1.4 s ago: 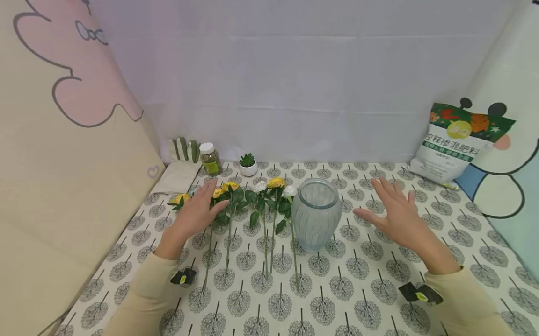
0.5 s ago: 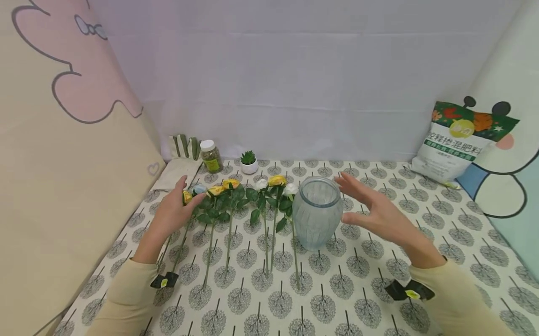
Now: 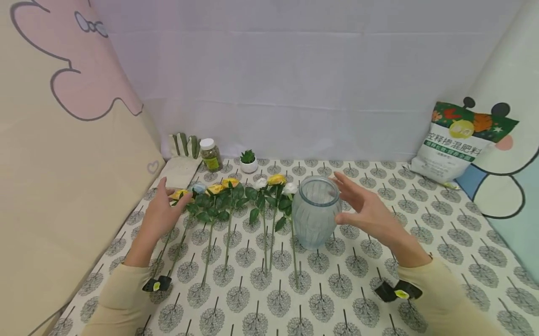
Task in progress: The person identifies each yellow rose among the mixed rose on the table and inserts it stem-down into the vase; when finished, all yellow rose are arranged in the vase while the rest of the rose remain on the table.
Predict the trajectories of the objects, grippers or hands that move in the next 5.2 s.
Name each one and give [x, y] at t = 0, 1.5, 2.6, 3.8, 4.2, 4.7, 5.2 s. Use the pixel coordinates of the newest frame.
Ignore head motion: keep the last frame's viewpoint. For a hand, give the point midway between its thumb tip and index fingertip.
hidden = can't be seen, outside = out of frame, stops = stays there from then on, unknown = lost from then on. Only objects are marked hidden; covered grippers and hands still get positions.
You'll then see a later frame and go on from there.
yellow rose: [178, 198] [178, 224] [168, 213] [189, 191] [222, 180] [214, 151] [221, 138]
left hand: [175, 185] [178, 210] [168, 194] [181, 171] [207, 160] [192, 139] [189, 125]

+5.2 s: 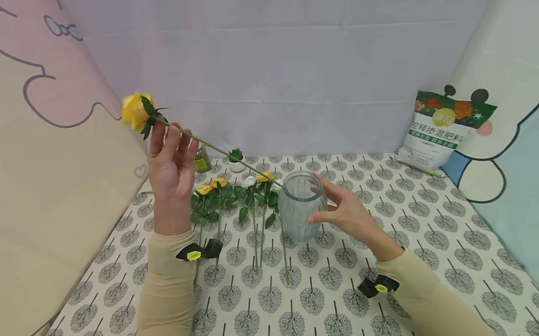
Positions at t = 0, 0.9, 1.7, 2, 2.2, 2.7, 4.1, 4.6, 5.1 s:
yellow rose: [192, 136] [243, 148] [267, 157] [281, 167] [287, 172] [289, 174] [291, 178] stops
left hand: [166, 125] [230, 140] [256, 150] [272, 159] [279, 162] [283, 165] [288, 166] [275, 167] [264, 184]

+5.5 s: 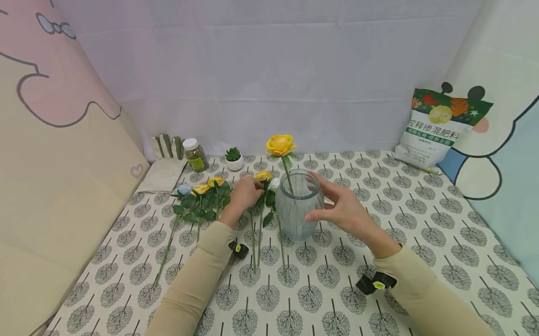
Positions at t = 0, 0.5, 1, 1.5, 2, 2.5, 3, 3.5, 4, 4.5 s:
yellow rose: [262, 205] [262, 206] [258, 197] [257, 191] [257, 188] [257, 185] [244, 176] [227, 163] [211, 154] [212, 148]
left hand: [262, 189] [261, 188] [257, 176] [254, 168] [254, 165] [249, 162] [232, 154] [205, 140] [179, 131] [179, 133]

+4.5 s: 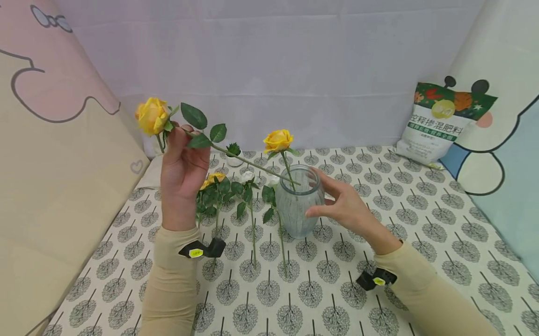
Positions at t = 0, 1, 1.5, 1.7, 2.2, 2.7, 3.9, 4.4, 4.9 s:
yellow rose: [209, 144] [249, 151] [259, 154] [260, 155] [271, 161] [277, 166] [287, 173] stops
left hand: [177, 129] [228, 143] [238, 142] [240, 142] [255, 143] [265, 147] [280, 157] stops

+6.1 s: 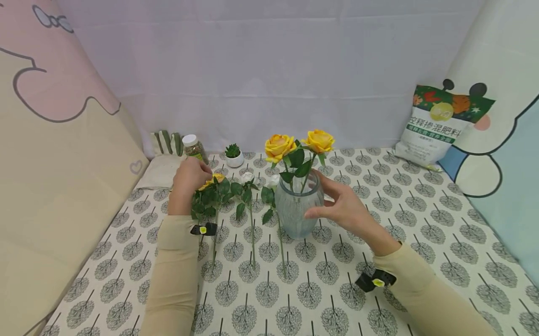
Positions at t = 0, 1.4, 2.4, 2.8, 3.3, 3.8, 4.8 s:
yellow rose: [218, 203] [217, 201] [211, 193] [209, 191] [207, 184] [208, 172] [202, 148]
left hand: [209, 175] [216, 187] [212, 168] [208, 166] [199, 159] [192, 150] [171, 130]

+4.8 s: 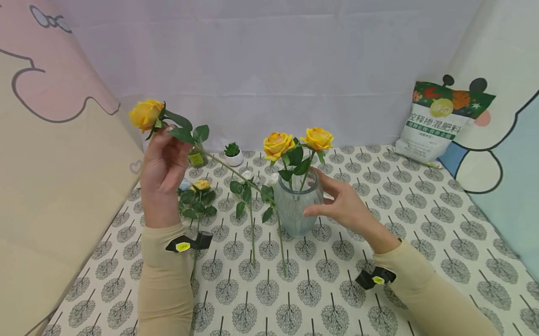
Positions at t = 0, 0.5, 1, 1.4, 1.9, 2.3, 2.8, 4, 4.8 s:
yellow rose: [195, 145] [202, 140] [209, 146] [222, 150] [236, 150] [249, 152] [263, 157] [277, 164] [286, 168]
left hand: [169, 129] [175, 129] [184, 136] [196, 139] [213, 138] [228, 140] [247, 143] [265, 150] [278, 155]

